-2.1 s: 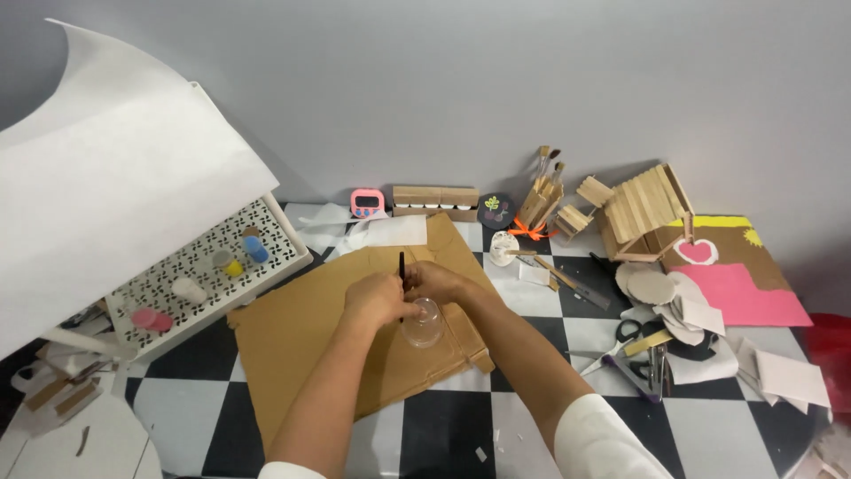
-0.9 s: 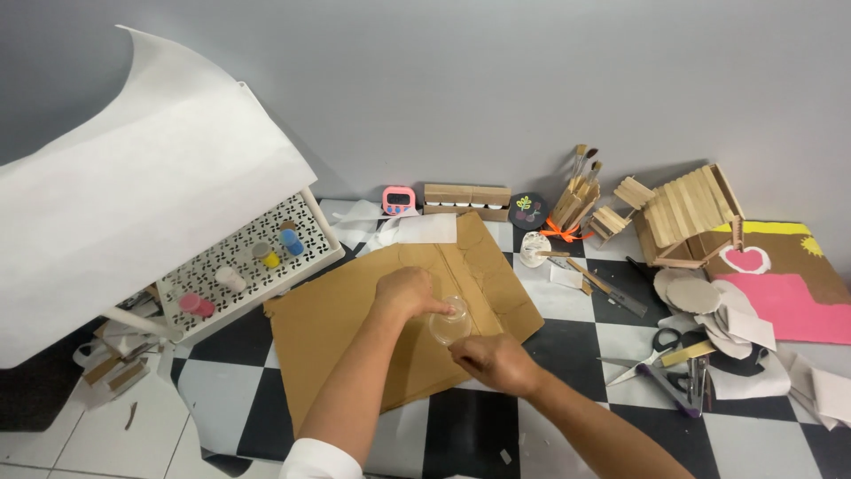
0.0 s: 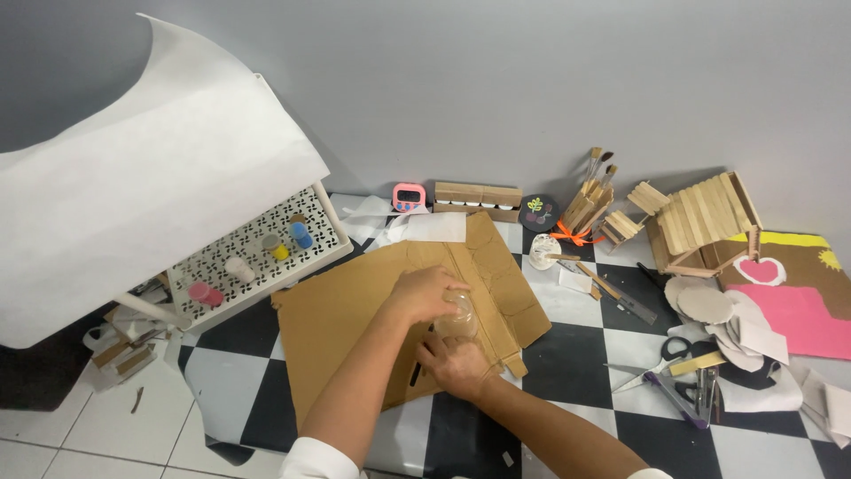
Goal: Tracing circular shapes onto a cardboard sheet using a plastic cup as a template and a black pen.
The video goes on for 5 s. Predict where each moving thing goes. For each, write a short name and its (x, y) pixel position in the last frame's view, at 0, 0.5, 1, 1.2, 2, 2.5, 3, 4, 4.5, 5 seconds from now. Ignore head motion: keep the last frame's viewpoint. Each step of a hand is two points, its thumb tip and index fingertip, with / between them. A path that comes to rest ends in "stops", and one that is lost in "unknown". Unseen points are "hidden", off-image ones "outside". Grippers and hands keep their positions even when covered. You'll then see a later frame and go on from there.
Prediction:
black pen: (419, 366) (449, 380) (516, 333) (504, 336) (496, 339) (494, 338) (494, 339) (504, 341) (497, 354) (503, 341)
left hand: (458, 308)/(470, 292) (432, 294)/(439, 267) (453, 344)/(437, 289) (449, 341)/(432, 288) (453, 341)/(428, 286) (453, 340)/(444, 307) stops
right hand: (434, 346)/(431, 355) (447, 382)/(444, 381) (507, 328)/(502, 324) (502, 332)/(490, 326) (491, 336)/(474, 331) (490, 335)/(475, 330) (490, 337)/(478, 329) (496, 335)/(489, 328) (481, 352)/(480, 350) (488, 338)/(487, 335)

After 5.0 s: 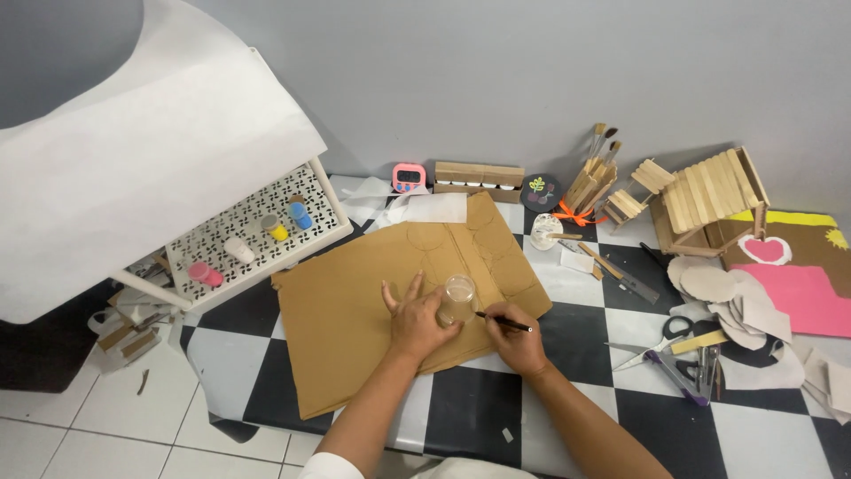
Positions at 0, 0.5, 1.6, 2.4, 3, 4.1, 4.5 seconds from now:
clear plastic cup: (459, 299) (456, 302) (445, 303) (450, 300) (449, 302) (441, 294) (440, 296)
black pen: (504, 321) (494, 322) (505, 327) (501, 319) (499, 321) (469, 333) (482, 335)
left hand: (460, 322)/(444, 290) (431, 318)/(455, 290) (434, 299)/(457, 300) (435, 298)/(456, 299) (432, 298)/(454, 300) (441, 292)/(453, 300) (441, 291)/(454, 300)
right hand: (490, 318)/(488, 314) (484, 320)/(479, 318) (485, 326)/(490, 327) (494, 318)/(479, 311) (496, 316)/(481, 312) (450, 330)/(455, 331) (464, 333)/(466, 332)

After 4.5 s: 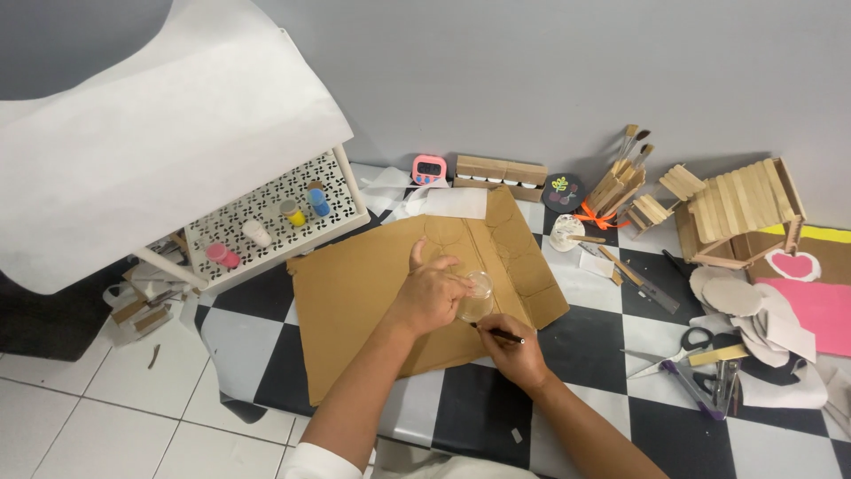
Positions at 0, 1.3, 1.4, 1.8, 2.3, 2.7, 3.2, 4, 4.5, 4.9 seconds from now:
clear plastic cup: (475, 295) (478, 285) (479, 285) (481, 287) (426, 261) (471, 273) (471, 273) (477, 227) (445, 222) (444, 243)
black pen: (499, 334) (438, 337) (440, 341) (463, 359) (552, 323) (550, 314) (575, 319) (493, 264) (495, 250) (498, 260)
brown cardboard sheet: (422, 295) (422, 295) (422, 295) (422, 295) (422, 295) (427, 302) (441, 336) (432, 333) stops
left hand: (460, 287)/(472, 297) (445, 294)/(472, 299) (444, 293)/(472, 300) (467, 293)/(474, 281) (386, 258)/(357, 242) (423, 287)/(377, 245) (445, 343)/(412, 277) (466, 273)/(424, 224) (451, 277)/(404, 222) (437, 286)/(397, 230)
right hand: (480, 331)/(482, 330) (456, 322)/(444, 325) (456, 323)/(442, 321) (460, 343)/(448, 344) (565, 323)/(559, 311) (551, 318)/(554, 295) (577, 303)/(575, 302) (487, 265)/(477, 251) (476, 261)/(483, 240) (483, 264)/(485, 253)

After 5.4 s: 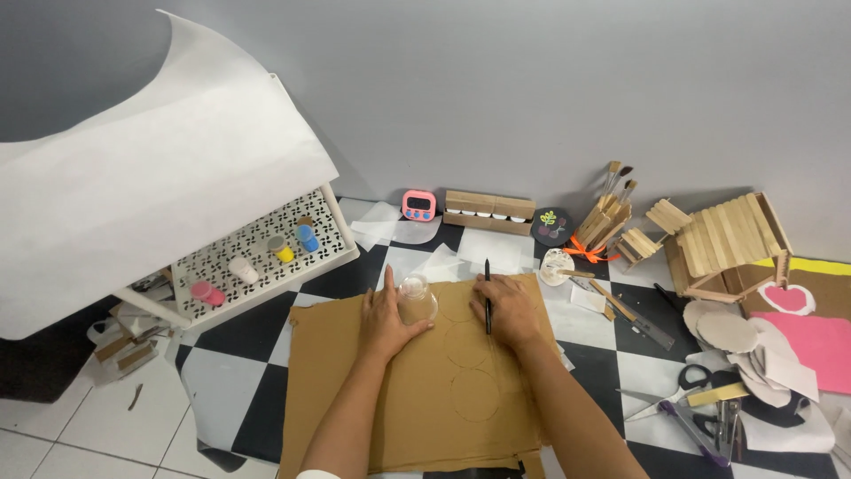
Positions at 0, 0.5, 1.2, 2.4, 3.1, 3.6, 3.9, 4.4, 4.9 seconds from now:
clear plastic cup: (416, 301) (422, 307) (424, 309) (406, 290) (399, 290) (392, 293) (387, 293) (382, 295) (386, 307)
black pen: (488, 297) (487, 296) (488, 297) (460, 274) (464, 278) (464, 292) (463, 301) (467, 302) (447, 321)
right hand: (473, 301)/(476, 290) (473, 301)/(476, 289) (473, 300)/(477, 289) (442, 278)/(448, 273) (447, 285)/(450, 282) (449, 299)/(450, 296) (444, 308)/(446, 305) (447, 303)/(449, 303) (439, 309)/(441, 317)

